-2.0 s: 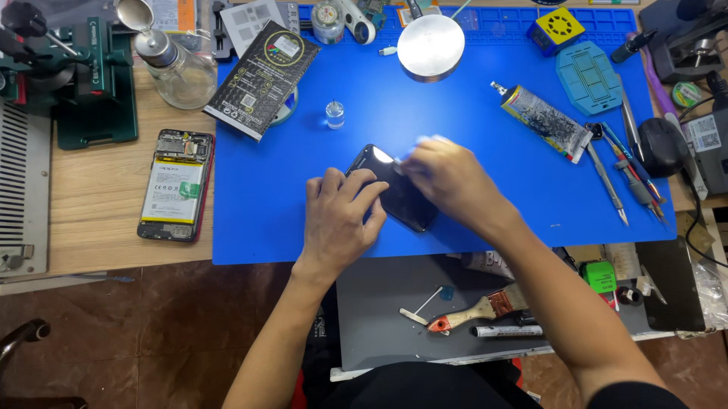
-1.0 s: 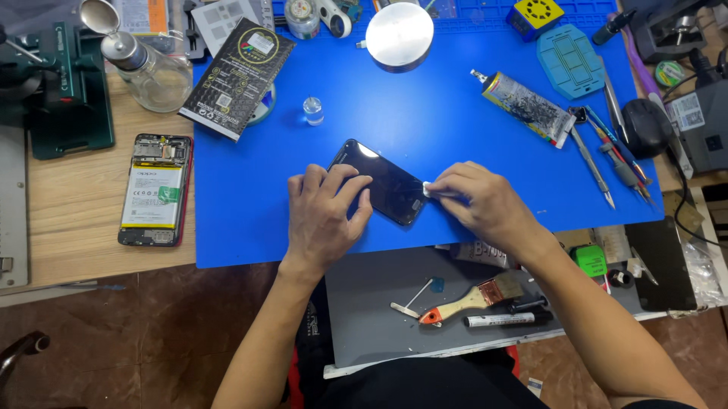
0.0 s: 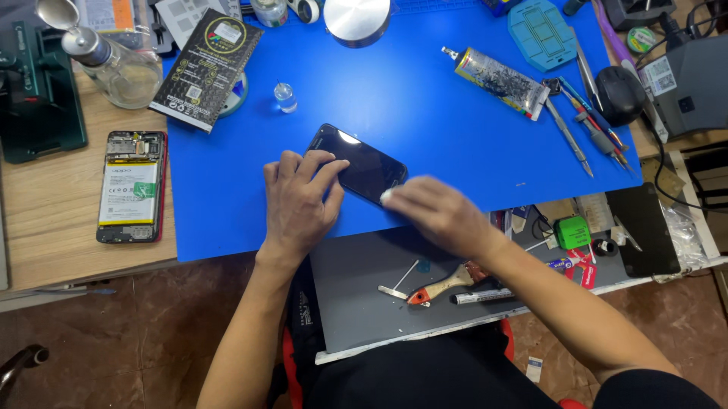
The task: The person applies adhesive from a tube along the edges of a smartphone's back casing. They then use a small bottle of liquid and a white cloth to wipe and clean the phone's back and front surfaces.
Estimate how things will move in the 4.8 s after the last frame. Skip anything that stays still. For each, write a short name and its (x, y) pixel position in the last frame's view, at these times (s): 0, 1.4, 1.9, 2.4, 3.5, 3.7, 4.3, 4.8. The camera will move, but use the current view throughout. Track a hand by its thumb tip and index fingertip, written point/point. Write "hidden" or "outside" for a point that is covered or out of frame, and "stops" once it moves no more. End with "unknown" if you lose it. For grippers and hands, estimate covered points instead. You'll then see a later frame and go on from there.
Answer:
black smartphone: (357, 166) (358, 164) (358, 164) (357, 164) (346, 178) (347, 175) (347, 169) (349, 168)
crumpled white cloth: (387, 198) (401, 182) (400, 179) (401, 233) (300, 162) (302, 164) (323, 128) (352, 139)
left hand: (334, 176)/(345, 167) (370, 182)/(346, 166) (371, 185)/(346, 168) (363, 184)/(345, 166) (365, 210)/(347, 189) (371, 209)/(348, 183) stops
right hand: (401, 207)/(385, 201) (410, 186)/(403, 182) (408, 185)/(401, 178) (397, 226)/(389, 219) (317, 154)/(304, 162) (317, 156)/(304, 164) (330, 128)/(330, 129) (357, 141)/(359, 135)

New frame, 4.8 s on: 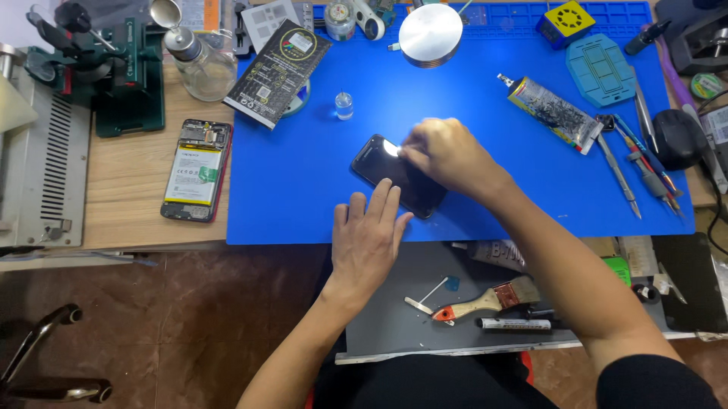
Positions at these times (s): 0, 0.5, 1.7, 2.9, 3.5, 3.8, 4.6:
crumpled white cloth: (400, 151) (428, 169) (480, 164) (455, 152) (366, 192) (398, 216) (396, 164)
small clear dropper bottle: (344, 106) (344, 106) (339, 100) (432, 150) (347, 122) stops
left hand: (411, 214)/(394, 188) (414, 215)/(398, 189) (356, 108)/(341, 92) (413, 150)/(438, 139) (355, 129)/(346, 114) (350, 133)/(337, 113) (406, 204)/(411, 188)
right hand: (405, 153)/(408, 148) (433, 172)/(438, 170) (487, 163)/(485, 150) (453, 164)/(449, 146) (384, 187)/(375, 186) (417, 220)/(406, 213) (412, 156)/(406, 162)

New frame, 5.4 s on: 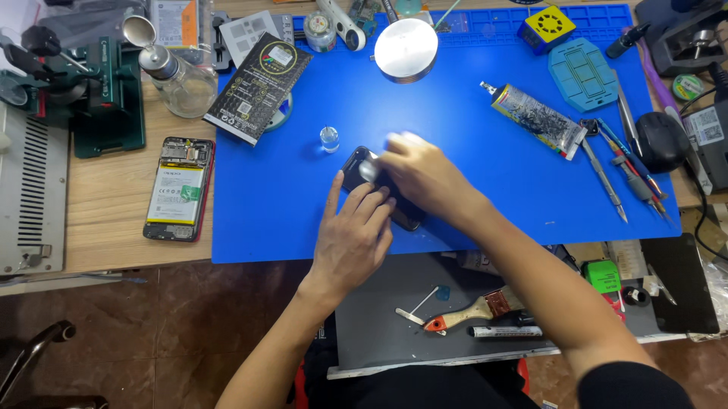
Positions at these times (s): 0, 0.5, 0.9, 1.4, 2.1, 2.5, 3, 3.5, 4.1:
crumpled white cloth: (369, 169) (362, 161) (400, 184) (423, 203) (416, 210) (405, 235) (415, 226) (420, 217) (474, 226)
left hand: (388, 219)/(394, 202) (390, 218)/(393, 202) (390, 218)/(393, 201) (391, 214)/(392, 200) (396, 199)/(394, 188) (397, 199)/(395, 188) (396, 201)/(397, 189) (395, 203)/(398, 191) (380, 202)/(398, 169)
right hand: (385, 163)/(386, 170) (379, 157)/(381, 161) (416, 182)/(418, 185) (440, 197)/(436, 203) (434, 217)/(418, 211) (423, 235)/(407, 230) (433, 230)/(416, 220) (438, 220)/(424, 211) (481, 237)/(479, 219)

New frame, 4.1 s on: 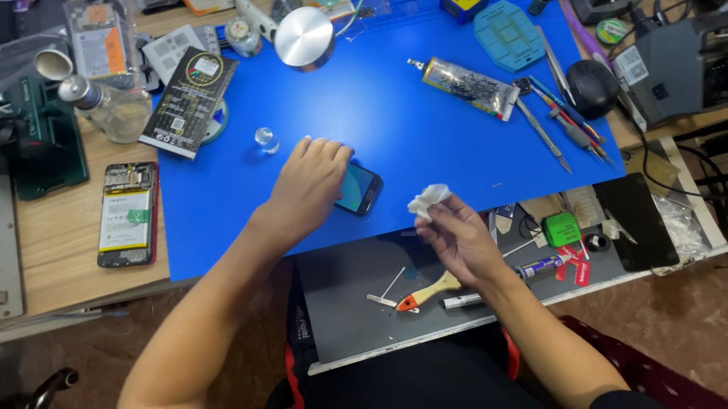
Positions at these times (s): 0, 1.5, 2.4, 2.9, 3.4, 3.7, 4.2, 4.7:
black smartphone: (345, 185) (319, 201) (240, 207) (294, 188) (293, 184) (296, 183) (294, 175) (303, 183)
crumpled white cloth: (429, 201) (341, 245) (389, 144) stops
small clear dropper bottle: (266, 141) (266, 141) (270, 140) (428, 129) (420, 127) (419, 127) (388, 96) (382, 99)
left hand: (336, 194)/(344, 159) (333, 185)/(325, 185) (241, 179)/(232, 173) (304, 165)/(282, 146) (306, 165)/(282, 144) (305, 161)/(283, 142) (300, 153)/(284, 132) (308, 163)/(298, 139)
right hand: (433, 210)/(429, 193) (351, 254)/(335, 254) (268, 156)/(262, 128) (435, 134)/(422, 116) (426, 128)/(416, 117) (426, 128)/(415, 118) (388, 109)/(394, 89) (385, 147)/(391, 135)

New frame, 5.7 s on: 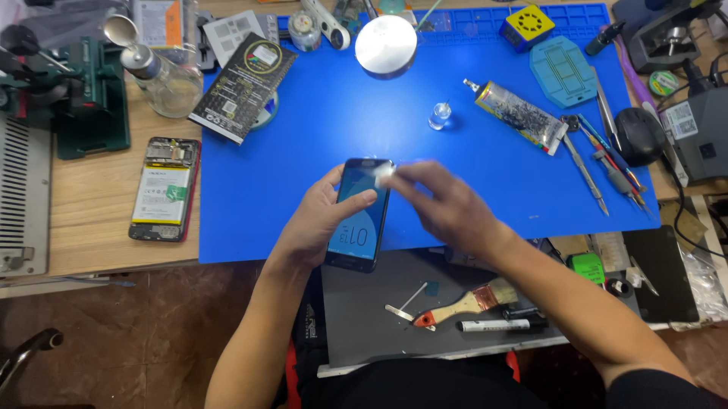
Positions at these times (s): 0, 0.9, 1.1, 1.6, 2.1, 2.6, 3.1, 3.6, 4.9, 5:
black smartphone: (359, 215) (364, 230) (363, 233) (354, 200) (363, 191) (318, 166) (331, 172) (339, 183) (382, 194) (388, 190)
crumpled white cloth: (384, 175) (380, 235) (390, 208) (417, 152) (387, 134) (376, 215) (360, 215) (446, 168) (512, 169) (512, 169)
left hand: (375, 192)/(370, 163) (382, 210)/(378, 177) (382, 213)/(381, 179) (371, 183)/(355, 154) (370, 164)/(354, 139) (316, 140)/(311, 126) (331, 148)/(305, 119) (339, 160)/(323, 130) (364, 165)/(378, 150) (340, 162)/(362, 137)
right hand: (406, 189)/(385, 178) (393, 252)/(377, 249) (403, 230)/(390, 226) (422, 165)/(420, 151) (379, 140)/(387, 132) (376, 213)/(376, 207) (373, 224)/(359, 219) (451, 180)/(451, 178) (397, 204)/(384, 191) (403, 199)/(390, 187)

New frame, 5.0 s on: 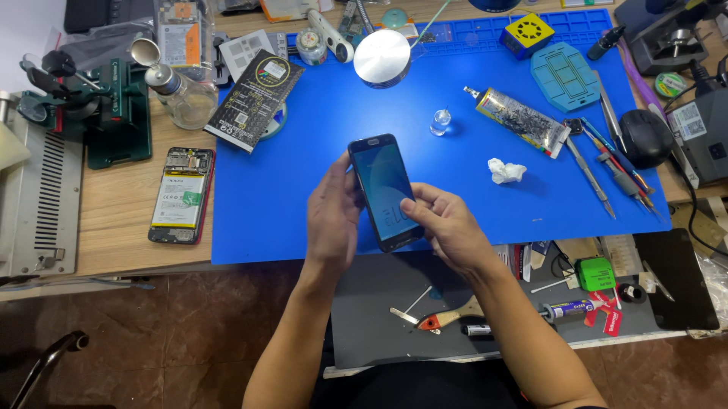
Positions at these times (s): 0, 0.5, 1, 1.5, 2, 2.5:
black smartphone: (386, 192) (381, 201) (381, 194) (380, 200) (354, 182) (361, 179)
left hand: (338, 166)/(361, 142) (345, 160)/(355, 150) (358, 171)/(371, 160) (359, 176)/(367, 168) (362, 153)/(370, 154) (368, 154)/(369, 153)
right hand: (400, 201)/(388, 190) (394, 212)/(384, 197) (389, 208)/(383, 196) (388, 207)/(378, 203) (474, 177)/(475, 213) (442, 177)/(437, 181)

